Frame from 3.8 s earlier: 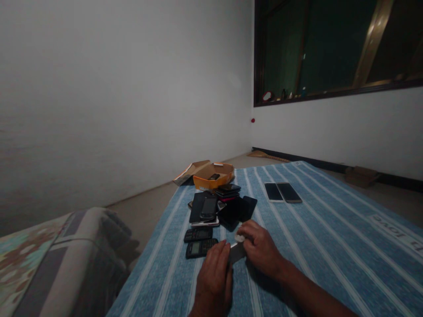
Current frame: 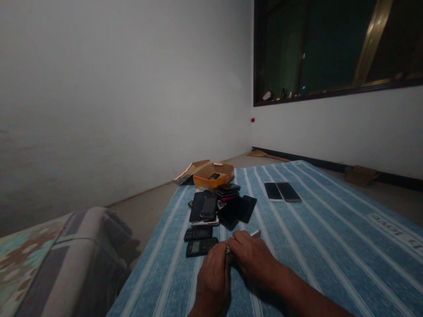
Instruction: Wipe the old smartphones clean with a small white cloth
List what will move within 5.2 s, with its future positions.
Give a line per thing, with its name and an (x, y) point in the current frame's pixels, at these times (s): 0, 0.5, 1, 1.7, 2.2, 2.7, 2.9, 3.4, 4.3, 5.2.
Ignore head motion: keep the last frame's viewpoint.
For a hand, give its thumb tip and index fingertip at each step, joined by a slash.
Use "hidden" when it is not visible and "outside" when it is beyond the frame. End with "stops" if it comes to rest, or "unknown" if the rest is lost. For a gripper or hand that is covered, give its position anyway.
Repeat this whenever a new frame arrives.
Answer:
small white cloth: (229, 248) (230, 247) (234, 243) (249, 232) (256, 229) (259, 226) (261, 226) (255, 226) (240, 237) (234, 242)
right hand: (235, 253)/(228, 252) (232, 253)/(231, 251) (238, 246)/(237, 247) (254, 237)/(251, 239) (258, 234)/(259, 237) (257, 236)/(258, 234) (261, 236)/(259, 234) (256, 230)/(256, 235) (239, 237)/(240, 243) (233, 248)/(223, 230)

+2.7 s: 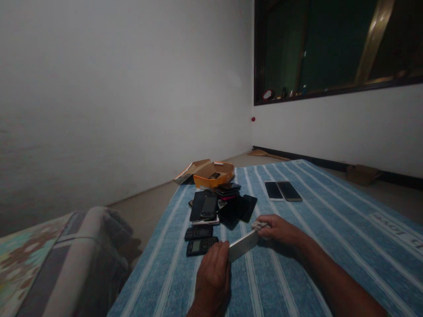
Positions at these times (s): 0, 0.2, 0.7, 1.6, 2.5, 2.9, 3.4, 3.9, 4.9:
silver smartphone: (240, 247) (241, 247) (240, 247) (238, 251) (237, 250) (234, 253) (234, 255) (235, 254) (240, 249)
small white cloth: (260, 225) (262, 225) (255, 225) (240, 237) (234, 242) (235, 241) (234, 247) (232, 246) (227, 250)
right hand: (258, 235)/(258, 234) (261, 235)/(260, 233) (257, 229)/(257, 234) (240, 237)/(240, 242) (233, 248)/(223, 229) (235, 246)/(233, 243) (239, 247)/(234, 252) (239, 249)/(233, 254) (230, 253)/(223, 255)

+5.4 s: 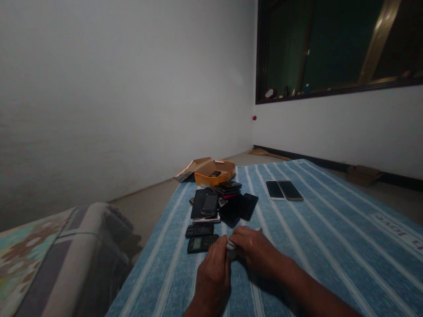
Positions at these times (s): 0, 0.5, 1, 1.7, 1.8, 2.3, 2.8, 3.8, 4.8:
silver smartphone: (235, 251) (240, 247) (242, 245) (243, 245) (243, 245) (242, 240) (229, 246) (217, 248) (217, 247)
small white cloth: (231, 244) (249, 233) (263, 231) (265, 238) (264, 238) (261, 221) (232, 227) (213, 228) (214, 224)
left hand: (226, 255)/(229, 240) (226, 254)/(231, 241) (226, 254)/(230, 241) (225, 255)/(230, 242) (225, 255)/(230, 242) (226, 253)/(230, 243) (224, 256)/(217, 234) (206, 223)/(211, 214) (206, 216)/(212, 211)
right hand: (239, 248)/(232, 252) (257, 236)/(250, 242) (266, 236)/(258, 236) (262, 245)/(258, 240) (261, 245)/(257, 240) (258, 231)/(255, 230) (235, 232)/(232, 236) (212, 237)/(202, 235) (210, 229)/(204, 232)

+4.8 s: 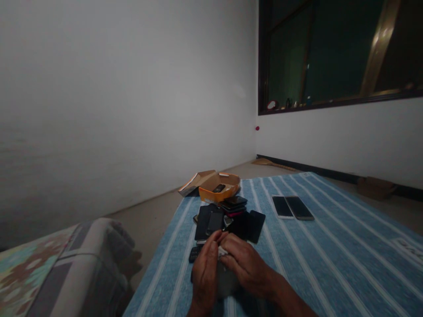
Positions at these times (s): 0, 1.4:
small white cloth: (223, 251) (230, 246)
right hand: (220, 258)/(212, 261) (235, 245)/(225, 247)

